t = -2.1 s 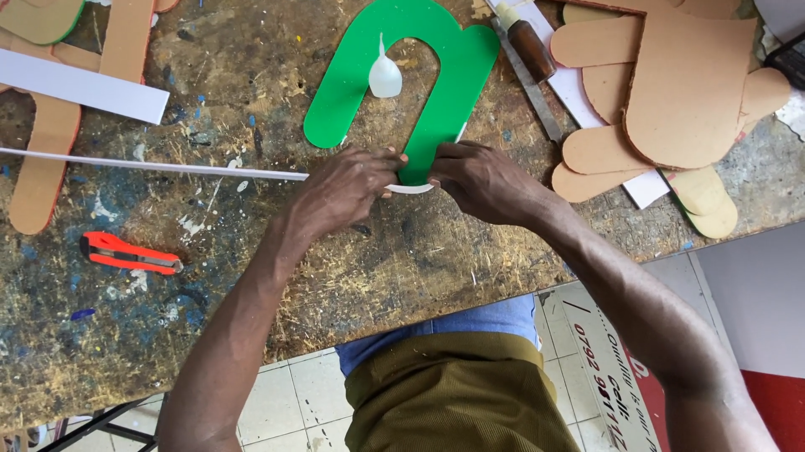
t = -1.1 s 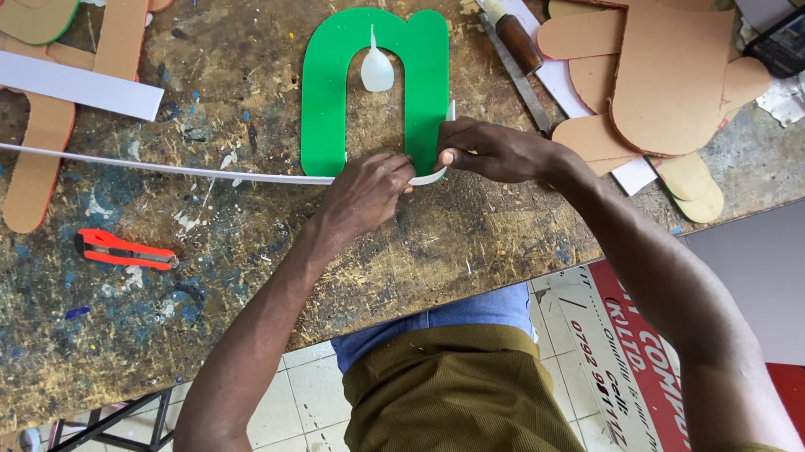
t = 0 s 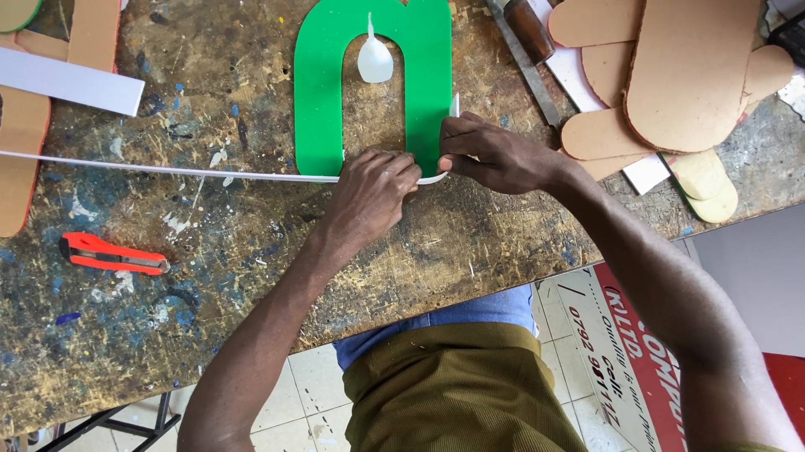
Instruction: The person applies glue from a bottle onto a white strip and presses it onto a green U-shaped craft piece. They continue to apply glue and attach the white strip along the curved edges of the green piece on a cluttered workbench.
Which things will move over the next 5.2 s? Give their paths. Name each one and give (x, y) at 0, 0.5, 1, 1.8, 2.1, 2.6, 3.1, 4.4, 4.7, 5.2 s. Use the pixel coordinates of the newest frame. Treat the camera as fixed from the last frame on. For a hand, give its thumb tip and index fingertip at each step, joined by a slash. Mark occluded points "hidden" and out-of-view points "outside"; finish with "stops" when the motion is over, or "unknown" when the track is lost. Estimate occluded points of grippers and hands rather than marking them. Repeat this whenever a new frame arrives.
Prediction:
green U-shaped letter piece: (428, 70) (426, 70) (418, 62) (420, 62) (422, 59) (423, 57) (423, 57) (424, 63) (429, 111) (428, 61)
long flexible white strip: (233, 175) (219, 175) (211, 180) (213, 172) (220, 155) (231, 146) (237, 139) (224, 140) (222, 143) (251, 137)
small white glue bottle: (375, 60) (375, 60) (375, 60) (375, 60) (375, 60) (375, 60) (375, 60) (375, 60) (375, 60) (473, 9)
left hand: (398, 191)/(411, 184) (402, 187)/(416, 179) (410, 189)/(436, 165) (419, 185)/(438, 172) (413, 181)/(443, 175) (421, 175)/(444, 169) (428, 174)/(440, 172) (436, 165)/(438, 175) (435, 166)/(435, 172) (444, 166)/(436, 174)
right hand: (441, 163)/(438, 172) (441, 162)/(446, 176) (455, 148)/(441, 154) (456, 153)/(470, 162) (450, 144)/(478, 155) (449, 144)/(469, 157) (447, 144)/(461, 157) (449, 81)/(440, 62) (383, 89)/(370, 8) (461, 18)/(494, 3)

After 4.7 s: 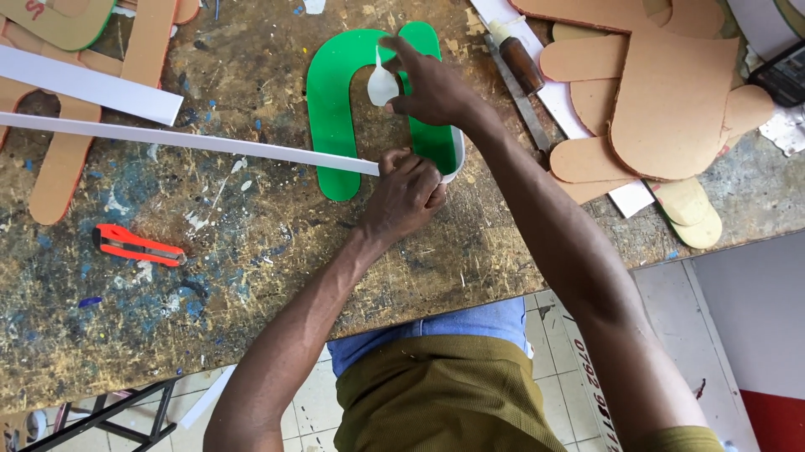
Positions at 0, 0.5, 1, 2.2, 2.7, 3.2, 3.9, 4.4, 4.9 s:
green U-shaped letter piece: (429, 131) (429, 87) (425, 82) (427, 80) (426, 81) (425, 78) (426, 94) (426, 91) (428, 81)
long flexible white strip: (245, 148) (270, 145) (278, 149) (328, 129) (330, 132) (333, 126) (318, 150) (293, 158) (268, 146)
small white glue bottle: (382, 85) (467, 44) (452, 95) (441, 116) (439, 118) (442, 114) (478, 85) (489, 62) (471, 70)
left hand: (433, 180)/(432, 184) (441, 180)/(433, 187) (438, 192)/(430, 203) (442, 192)/(441, 186) (441, 197)/(442, 190) (441, 185)/(440, 182) (442, 185)/(437, 183) (441, 197)/(440, 191) (433, 181)/(434, 188)
right hand: (390, 110)/(382, 41) (455, 51)/(486, 40) (433, 105)/(443, 91) (424, 121)/(432, 108) (422, 121)/(428, 109) (425, 116)/(434, 102) (458, 83)/(461, 83) (466, 67)/(492, 43) (467, 79)/(482, 64)

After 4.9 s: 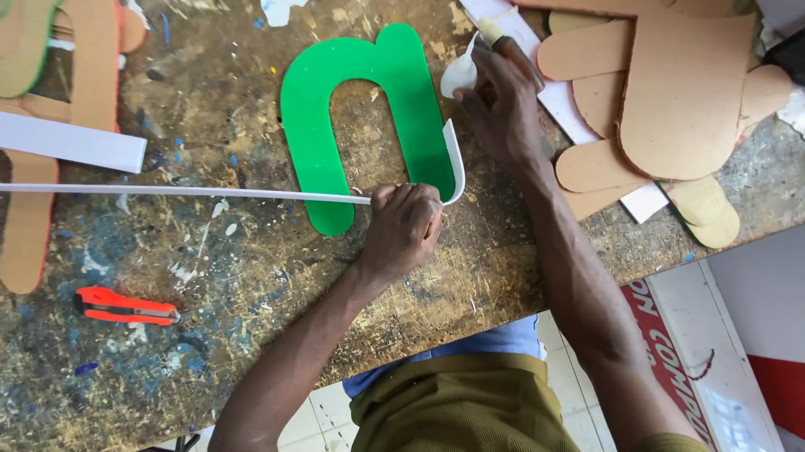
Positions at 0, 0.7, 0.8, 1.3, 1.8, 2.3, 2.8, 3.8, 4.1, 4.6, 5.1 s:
green U-shaped letter piece: (413, 98) (419, 105) (419, 105) (421, 107) (421, 108) (409, 100) (412, 99) (393, 105) (395, 102) (392, 109) (390, 120)
long flexible white strip: (245, 193) (236, 201) (233, 201) (244, 203) (250, 203) (216, 198) (232, 197) (229, 209) (217, 206) (194, 196) (199, 186)
left hand: (430, 204)/(432, 216) (428, 207)/(439, 211) (428, 208)/(440, 208) (436, 210)/(440, 208) (438, 205)/(438, 210) (437, 205)/(433, 215) (426, 209)/(437, 210) (424, 202)/(439, 196) (390, 201)/(407, 184) (345, 195)/(356, 181) (386, 196)/(412, 174)
right hand: (456, 90)/(471, 72) (464, 224)/(487, 167) (456, 211)/(472, 153) (462, 204)/(449, 166) (462, 144)/(448, 130) (451, 142)/(445, 120) (445, 158)/(448, 121) (442, 173)/(439, 121) (442, 172)/(438, 122) (457, 160)/(441, 117) (458, 157)/(439, 121)

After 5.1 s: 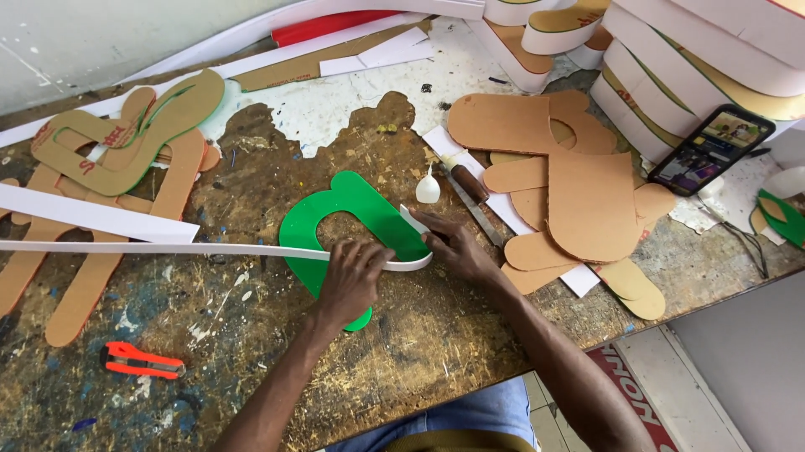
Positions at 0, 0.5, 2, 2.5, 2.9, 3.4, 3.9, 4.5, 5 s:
green U-shaped letter piece: (377, 212) (375, 212) (364, 226) (361, 226) (360, 222) (355, 222) (349, 247) (346, 240) (346, 239)
long flexible white strip: (237, 249) (234, 246) (253, 270) (252, 257) (251, 256) (259, 241) (264, 280) (286, 251) (286, 250)
left hand: (373, 271)/(394, 253) (385, 271)/(399, 262) (400, 267)/(411, 260) (390, 270)/(407, 261) (386, 260)/(403, 254) (397, 257)/(410, 251) (399, 269)/(415, 255) (405, 260)/(405, 253) (411, 256)/(409, 258)
right hand: (424, 236)/(411, 213) (420, 238)/(411, 215) (440, 239)/(423, 241) (443, 255)/(425, 251) (442, 252)/(423, 245) (432, 254)/(424, 250) (432, 251)/(422, 248) (432, 253)/(423, 249) (439, 248)/(418, 247)

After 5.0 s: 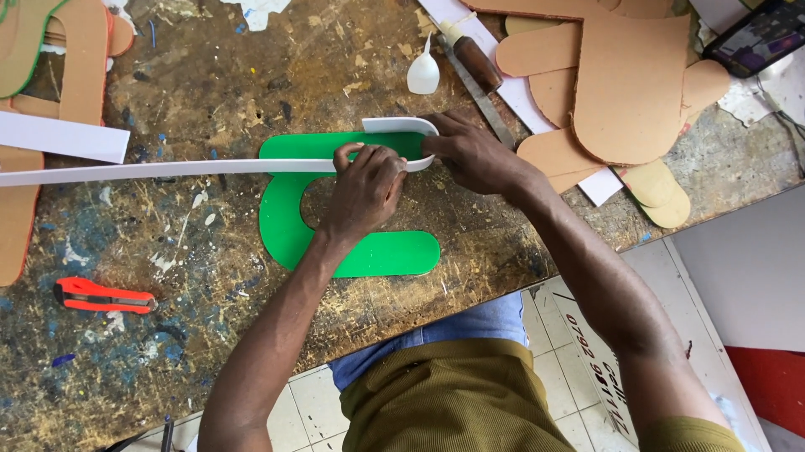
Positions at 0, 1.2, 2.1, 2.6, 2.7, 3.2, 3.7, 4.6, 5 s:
long flexible white strip: (245, 166) (262, 163) (252, 162) (260, 154) (261, 155) (256, 154) (258, 151) (281, 148) (284, 149)
small white glue bottle: (423, 73) (423, 73) (423, 73) (423, 73) (423, 73) (423, 73) (420, 76) (441, 113) (430, 117)
right hand: (440, 155)/(414, 154) (430, 150)/(421, 147) (435, 154)/(418, 126) (433, 152)/(416, 130) (456, 152)/(417, 131) (438, 155)/(418, 126) (409, 87)/(404, 73) (412, 106)/(424, 95) (404, 109)/(411, 104)

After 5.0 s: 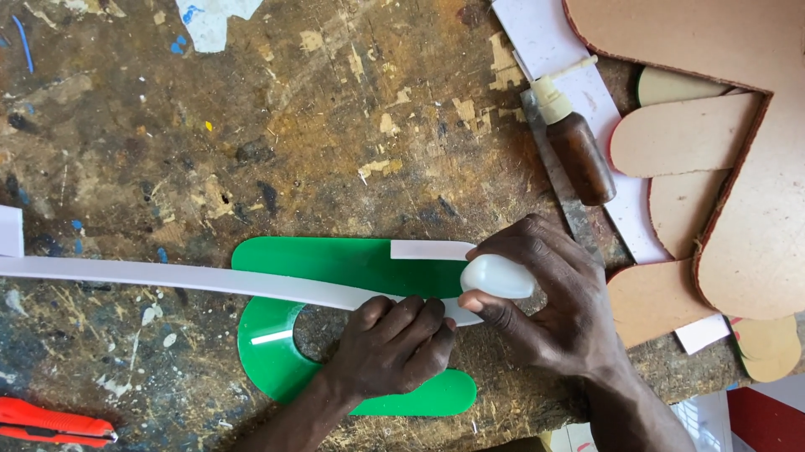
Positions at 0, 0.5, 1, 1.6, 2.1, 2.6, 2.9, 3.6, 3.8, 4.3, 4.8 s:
green U-shaped letter piece: (320, 261) (322, 261) (322, 261) (317, 261) (321, 262) (322, 283) (319, 300) (316, 285) (318, 280) stops
long flexible white strip: (264, 286) (270, 285) (270, 285) (260, 285) (256, 285) (235, 310) (199, 330) (217, 306) (224, 303) (230, 299) (233, 299)
small white glue bottle: (498, 277) (491, 284) (506, 282) (499, 295) (548, 206) (466, 180) stops
left hand: (452, 329)/(446, 328) (452, 331)/(446, 326) (451, 328)/(447, 328) (447, 324)/(443, 325) (443, 310)/(443, 318) stops
right hand: (466, 299)/(472, 265) (460, 305)/(467, 269) (477, 298)/(478, 260) (472, 327)/(471, 282) (513, 241)/(567, 180) (521, 221)/(516, 179) (491, 334)/(472, 324) (496, 300)/(470, 306) (514, 304)/(476, 302) (516, 305)/(473, 304) (507, 290)/(479, 294)

